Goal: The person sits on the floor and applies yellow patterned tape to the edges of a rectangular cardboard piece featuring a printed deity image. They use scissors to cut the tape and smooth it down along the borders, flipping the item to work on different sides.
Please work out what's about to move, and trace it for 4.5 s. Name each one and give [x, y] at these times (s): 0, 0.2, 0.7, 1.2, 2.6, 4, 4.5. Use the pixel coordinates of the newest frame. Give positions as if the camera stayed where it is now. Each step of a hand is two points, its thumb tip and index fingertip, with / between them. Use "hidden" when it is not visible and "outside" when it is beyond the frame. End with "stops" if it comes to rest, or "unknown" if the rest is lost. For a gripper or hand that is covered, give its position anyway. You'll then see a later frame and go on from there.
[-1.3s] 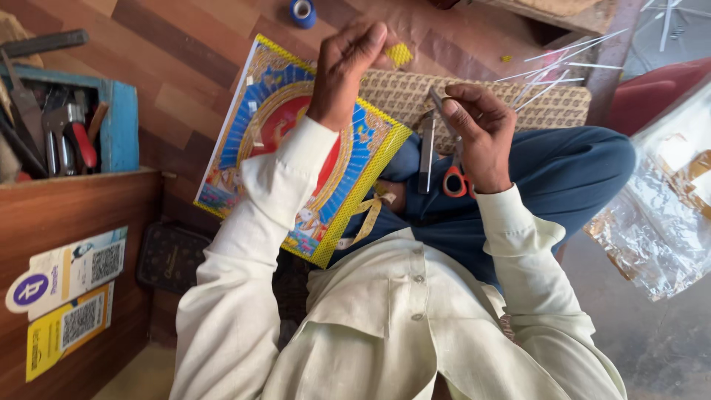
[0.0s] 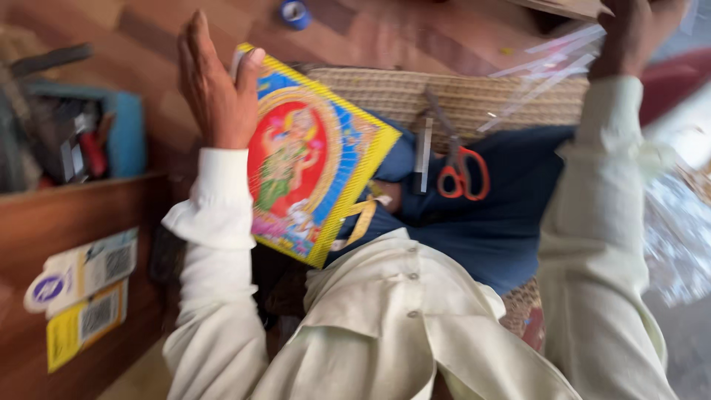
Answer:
cardboard deity picture with yellow taped edges: [306, 156] [294, 155] [305, 15] [377, 26] [337, 35] [367, 39] [346, 38]
small scrap of yellow patterned tape: [495, 4] outside hidden hidden hidden hidden hidden
left hand: [266, 56]/[214, 17] [252, 78]/[249, 96] [366, 194]/[376, 181] [322, 145]/[340, 108] [356, 130]/[353, 130] [346, 124]/[334, 90] [347, 132]/[339, 103]
right hand: outside [500, 38]/outside [651, 107]/[545, 35] [503, 120]/[503, 64] [462, 120]/[469, 118] [498, 112]/[487, 109] [474, 117]/[478, 108]

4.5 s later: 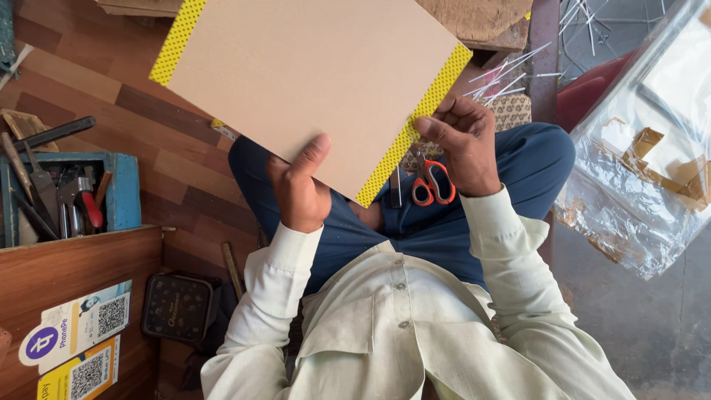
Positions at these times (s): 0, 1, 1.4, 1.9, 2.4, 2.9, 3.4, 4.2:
cardboard deity picture with yellow taped edges: [313, 76] [396, 100] [390, 108] [350, 122] [364, 125] [400, 69] [396, 83] [391, 92]
left hand: [321, 142]/[312, 121] [313, 132]/[328, 120] [308, 134]/[314, 129] [267, 143]/[290, 121] [277, 141]/[310, 129] [307, 139]/[310, 135] [322, 81]/[307, 53] [318, 69]/[318, 66]
right hand: [426, 121]/[427, 114] [429, 125]/[468, 68] [473, 129]/[511, 32] [440, 62]/[445, 36] [445, 59]/[433, 8] [487, 67]/[495, 52] [472, 77]/[480, 61] [486, 65]/[489, 78]

